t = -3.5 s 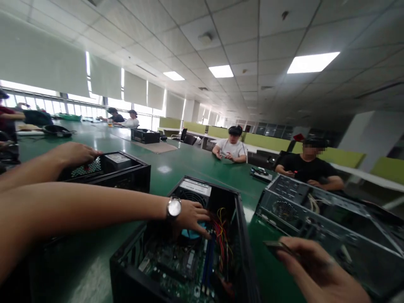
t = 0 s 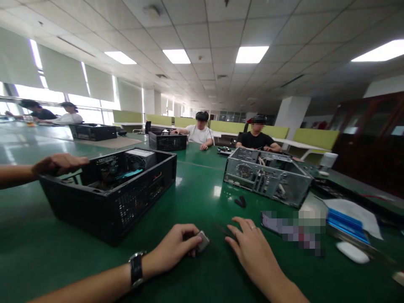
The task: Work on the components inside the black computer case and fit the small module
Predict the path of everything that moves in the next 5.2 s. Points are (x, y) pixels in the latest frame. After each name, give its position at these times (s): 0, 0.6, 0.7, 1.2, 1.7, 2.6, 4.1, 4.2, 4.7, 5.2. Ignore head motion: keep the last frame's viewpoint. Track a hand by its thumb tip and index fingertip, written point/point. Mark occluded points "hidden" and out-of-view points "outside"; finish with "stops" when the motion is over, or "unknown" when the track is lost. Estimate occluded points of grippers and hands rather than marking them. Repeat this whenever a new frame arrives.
black computer case: (168, 140) (168, 140) (168, 140) (168, 140) (168, 140) (168, 140) (168, 140) (168, 140) (167, 161) (169, 170)
small square silver CPU module: (203, 242) (202, 244) (202, 244) (198, 234) (194, 231) (193, 232) (195, 235) (195, 236) (206, 230) (217, 219)
flat black plastic scraper: (225, 231) (226, 237) (222, 234) (221, 244) (213, 242) (210, 241) (213, 234) (219, 224) (219, 224) hidden
left hand: (205, 237)/(204, 245) (204, 240)/(205, 247) (204, 240)/(204, 247) (199, 228)/(198, 237) (197, 224)/(195, 234) (197, 225)/(194, 236) (198, 228)/(194, 238) (199, 227)/(194, 238) (190, 176)/(190, 175) (178, 169)/(177, 167)
right hand: (229, 238)/(224, 230) (236, 244)/(223, 234) (230, 239)/(221, 237) (224, 248)/(219, 247) (224, 254)/(217, 256) (220, 253)/(214, 259) (224, 241)/(212, 232) (226, 239)/(212, 221) (201, 230)/(203, 233) (215, 218)/(215, 222)

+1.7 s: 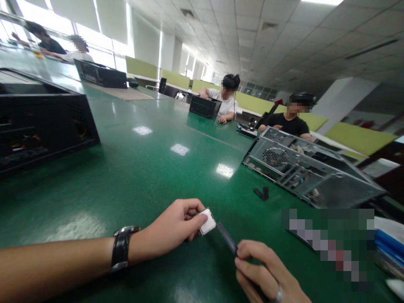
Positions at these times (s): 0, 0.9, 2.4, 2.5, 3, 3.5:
black computer case: (205, 106) (205, 106) (205, 106) (205, 106) (183, 121) (185, 133)
small square silver CPU module: (206, 221) (205, 223) (207, 228) (207, 228) (220, 221) (240, 214)
flat black plastic scraper: (232, 246) (231, 248) (237, 238) (246, 225) (246, 225) hidden
left hand: (213, 216)/(207, 225) (212, 216)/(204, 226) (214, 220)/(205, 230) (214, 220)/(204, 230) (213, 149)/(212, 147) (198, 136)/(195, 132)
right hand: (244, 263)/(235, 266) (241, 263)/(233, 271) (244, 244)/(231, 230) (246, 242)/(233, 215) (216, 221)/(215, 221) (241, 216)/(234, 214)

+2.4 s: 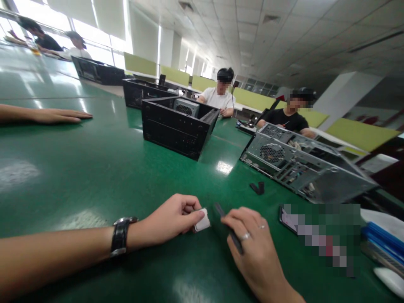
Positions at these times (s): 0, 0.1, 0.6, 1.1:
black computer case: (179, 125) (179, 125) (181, 112) (185, 127)
small square silver CPU module: (201, 220) (201, 220) (214, 214) (234, 207)
flat black plastic scraper: (229, 228) (238, 217) (238, 217) hidden
left hand: (208, 212)/(199, 222) (208, 212)/(199, 222) (209, 146)/(208, 144) (194, 133)/(191, 129)
right hand: (237, 235)/(225, 222) (239, 233)/(227, 208) (210, 214)/(210, 215) (234, 208)/(228, 208)

